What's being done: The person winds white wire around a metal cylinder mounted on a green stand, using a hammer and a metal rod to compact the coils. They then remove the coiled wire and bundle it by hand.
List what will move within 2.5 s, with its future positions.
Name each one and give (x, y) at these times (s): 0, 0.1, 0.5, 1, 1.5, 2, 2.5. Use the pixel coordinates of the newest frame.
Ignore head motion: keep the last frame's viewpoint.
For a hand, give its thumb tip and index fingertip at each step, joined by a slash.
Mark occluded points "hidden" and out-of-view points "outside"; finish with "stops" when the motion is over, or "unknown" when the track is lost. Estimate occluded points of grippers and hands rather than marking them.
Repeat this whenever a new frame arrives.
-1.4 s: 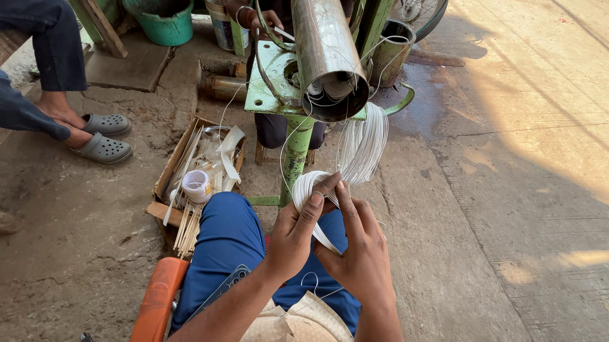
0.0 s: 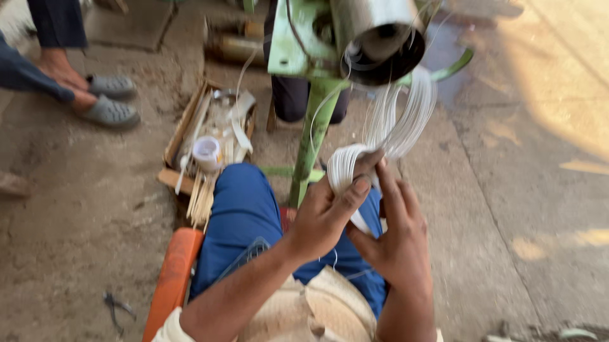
coil of white wire: (348, 176) (351, 183) (403, 179) (412, 176) (402, 178) (399, 168) (400, 164)
left hand: (362, 185)/(377, 155) (361, 198)/(375, 165) (320, 216)/(337, 174) unknown
right hand: (351, 226)/(384, 159) (354, 231)/(383, 165) (381, 217)/(426, 161) (389, 212)/(439, 160) (387, 209)/(433, 153) (385, 209)/(430, 149) (385, 208)/(431, 145)

